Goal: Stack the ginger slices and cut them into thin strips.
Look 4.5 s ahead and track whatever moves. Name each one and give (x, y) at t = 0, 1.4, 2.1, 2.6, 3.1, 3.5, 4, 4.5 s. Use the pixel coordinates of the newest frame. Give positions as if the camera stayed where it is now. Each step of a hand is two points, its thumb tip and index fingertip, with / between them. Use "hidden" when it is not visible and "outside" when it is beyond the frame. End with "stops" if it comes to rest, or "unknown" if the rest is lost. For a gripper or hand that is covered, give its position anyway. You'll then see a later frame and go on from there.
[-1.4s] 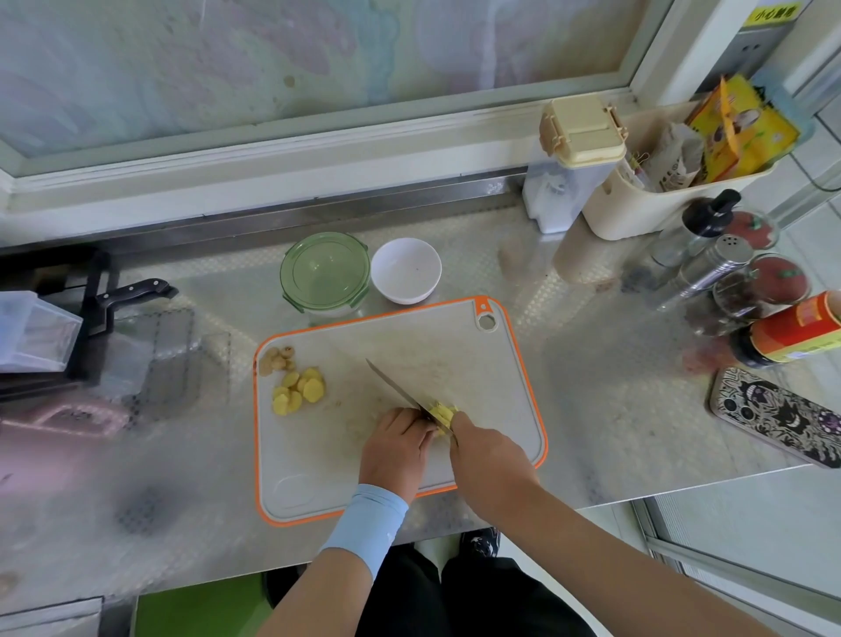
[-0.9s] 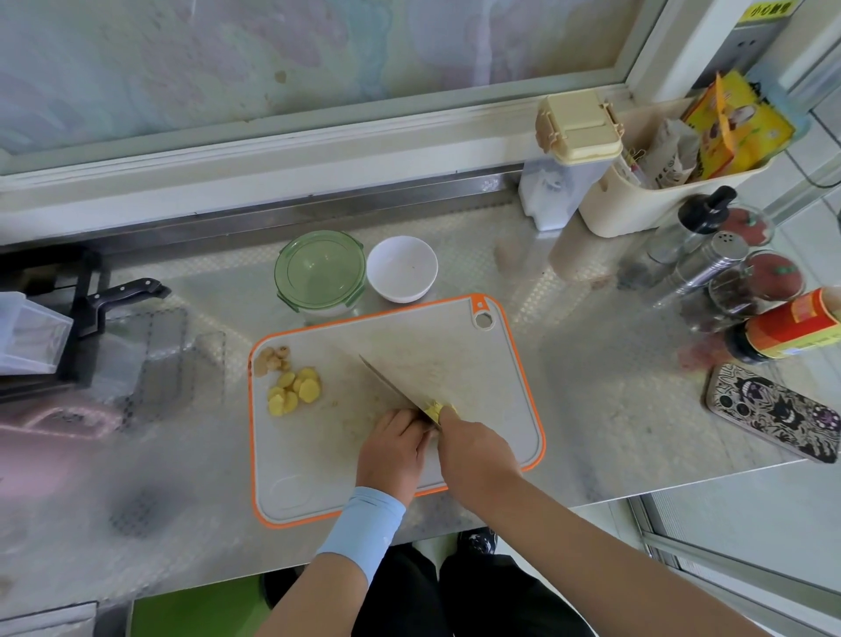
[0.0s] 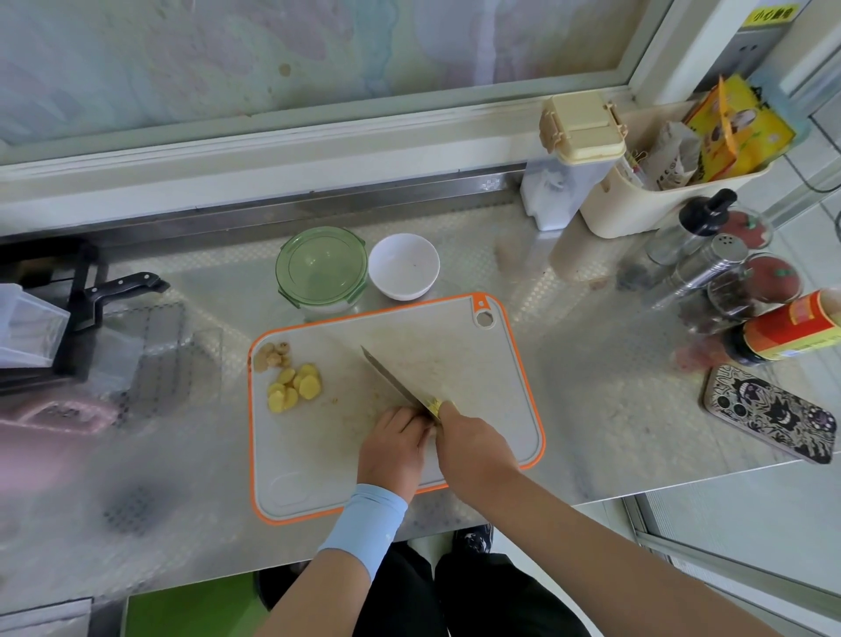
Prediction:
kitchen knife with steel blade: (402, 387) (413, 399) (404, 392) (411, 398) (414, 401) (402, 390) (408, 398) (400, 394)
left hand: (425, 421)/(429, 424) (423, 424)/(432, 424) (420, 437)/(431, 427) (423, 425)/(428, 427) stops
right hand: (460, 436)/(448, 424) (468, 447)/(461, 438) (458, 434)/(451, 422) (463, 440)/(456, 428) (463, 441)/(462, 440) (453, 435)/(447, 421) (462, 445)/(457, 435) (457, 439)/(446, 425)

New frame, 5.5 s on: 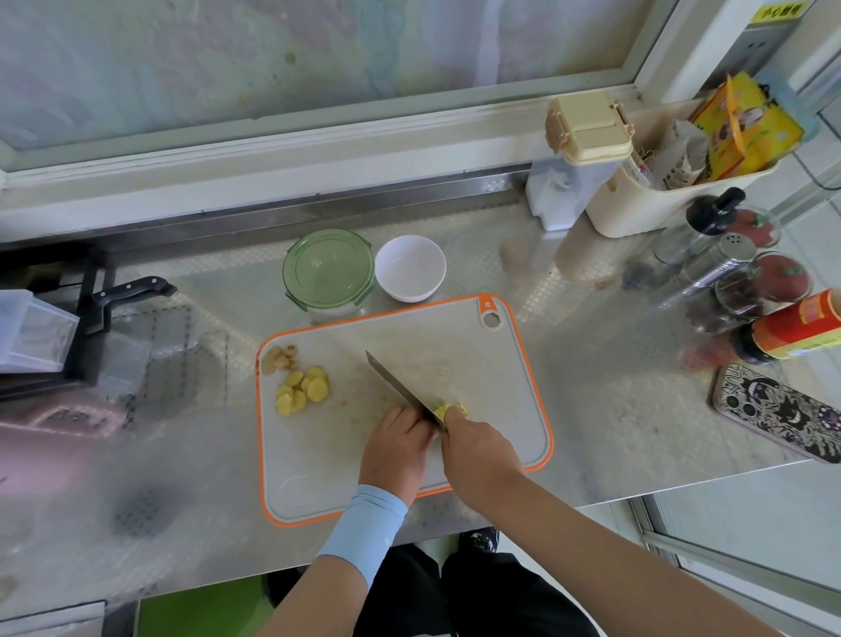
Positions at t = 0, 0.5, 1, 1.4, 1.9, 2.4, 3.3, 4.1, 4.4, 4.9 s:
kitchen knife with steel blade: (407, 393) (416, 405) (401, 389) (420, 409) (406, 396) (415, 408) (399, 393) (418, 410) (400, 395) (419, 414)
right hand: (457, 436)/(455, 434) (473, 453)/(465, 440) (456, 434)/(448, 428) (470, 449)/(466, 436) (459, 440)/(453, 435) (468, 452)/(465, 448) (453, 436)/(445, 427) (473, 461)/(463, 449) (457, 441)/(450, 433) (475, 462)/(470, 454)

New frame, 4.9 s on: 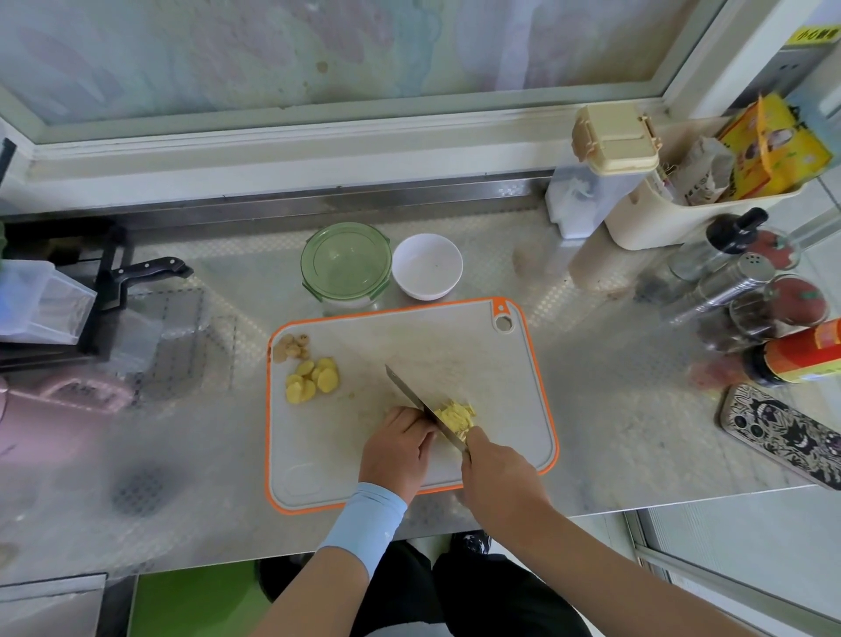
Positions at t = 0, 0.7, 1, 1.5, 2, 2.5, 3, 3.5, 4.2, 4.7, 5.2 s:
kitchen knife with steel blade: (427, 411) (422, 405) (424, 410) (414, 397) (414, 396) (413, 397) (408, 396) (425, 414) (407, 397) (399, 393) (421, 411)
right hand: (480, 463)/(476, 454) (470, 451)/(471, 448) (476, 461)/(468, 452) (465, 447)/(462, 444) (462, 446)/(459, 443) (466, 446)/(461, 444) (461, 448)/(452, 440) (477, 463)/(471, 455) (458, 444)/(455, 443) (451, 440)/(443, 432) (469, 456)/(469, 453)

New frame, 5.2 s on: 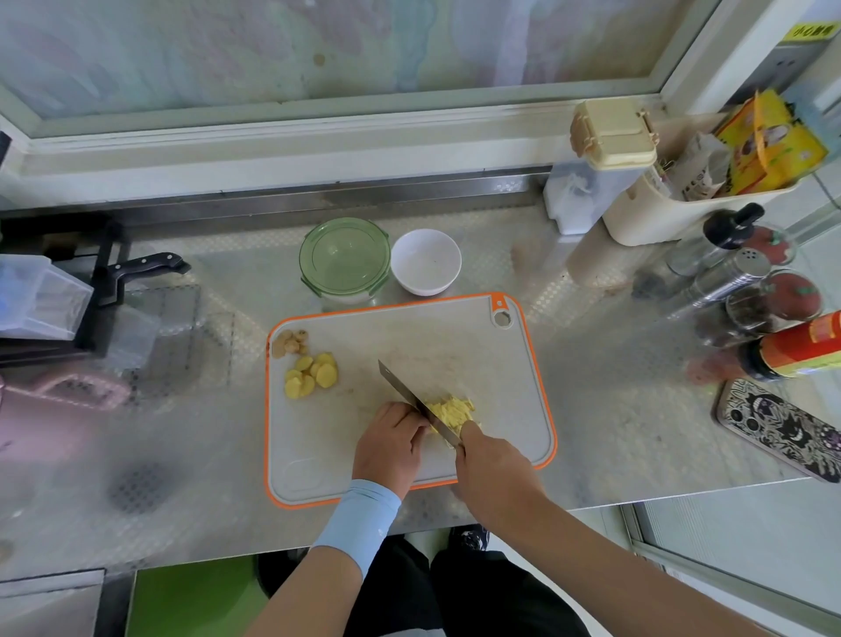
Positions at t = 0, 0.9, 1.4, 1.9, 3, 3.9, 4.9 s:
kitchen knife with steel blade: (420, 406) (419, 404) (400, 386) (415, 405) (394, 384) (395, 381) (394, 377)
right hand: (468, 450)/(468, 447) (467, 452)/(464, 445) (449, 434)/(442, 424) (472, 458)/(464, 450) (446, 435)/(436, 423) (440, 429)/(437, 419) (437, 428)/(436, 416)

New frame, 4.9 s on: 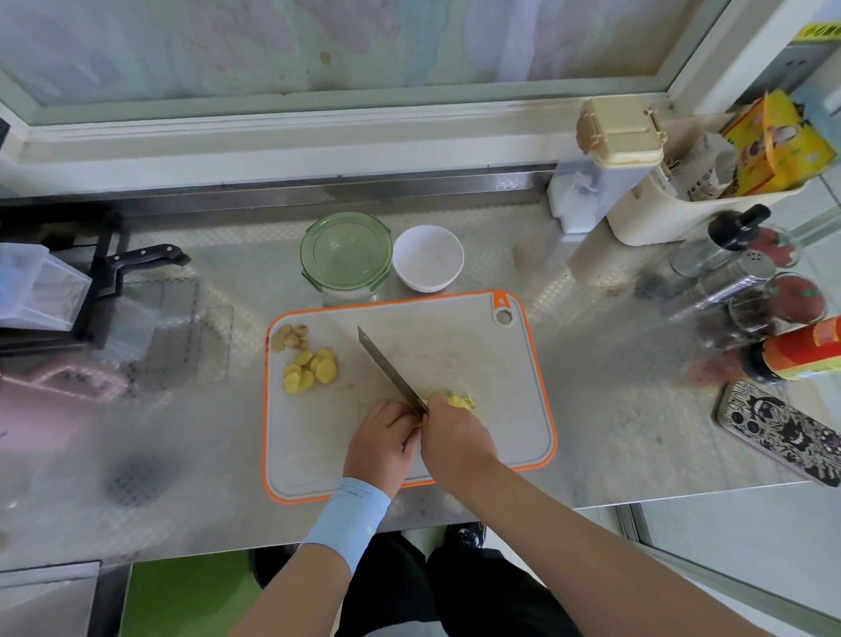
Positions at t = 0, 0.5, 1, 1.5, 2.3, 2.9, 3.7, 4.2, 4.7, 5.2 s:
kitchen knife with steel blade: (394, 374) (413, 401) (398, 380) (401, 391) (403, 388) (400, 384) (388, 376) (411, 404) (393, 384) (406, 397)
right hand: (436, 427)/(436, 415) (465, 458)/(461, 449) (444, 430)/(440, 418) (451, 445)/(446, 435) (448, 438)/(448, 435) (447, 431)/(444, 425) (436, 427)/(430, 417) (460, 454)/(459, 448) (441, 429)/(439, 426) (455, 447)/(450, 438)

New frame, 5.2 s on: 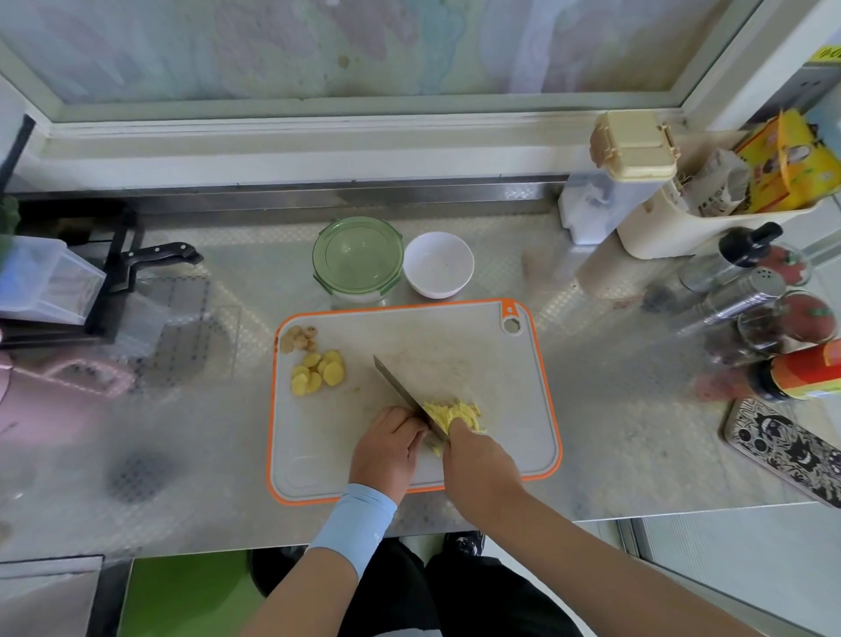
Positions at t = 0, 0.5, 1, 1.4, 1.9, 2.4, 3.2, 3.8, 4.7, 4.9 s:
kitchen knife with steel blade: (413, 402) (411, 401) (399, 389) (416, 407) (397, 388) (415, 407) (406, 399) (400, 396) (397, 396) (390, 389)
right hand: (460, 454)/(455, 445) (459, 446)/(460, 444) (445, 439)/(442, 434) (464, 457)/(466, 451) (448, 445)/(442, 432) (467, 456)/(464, 450) (458, 452)/(453, 448) (451, 451)/(445, 442) (448, 445)/(444, 437) (437, 434)/(434, 427)

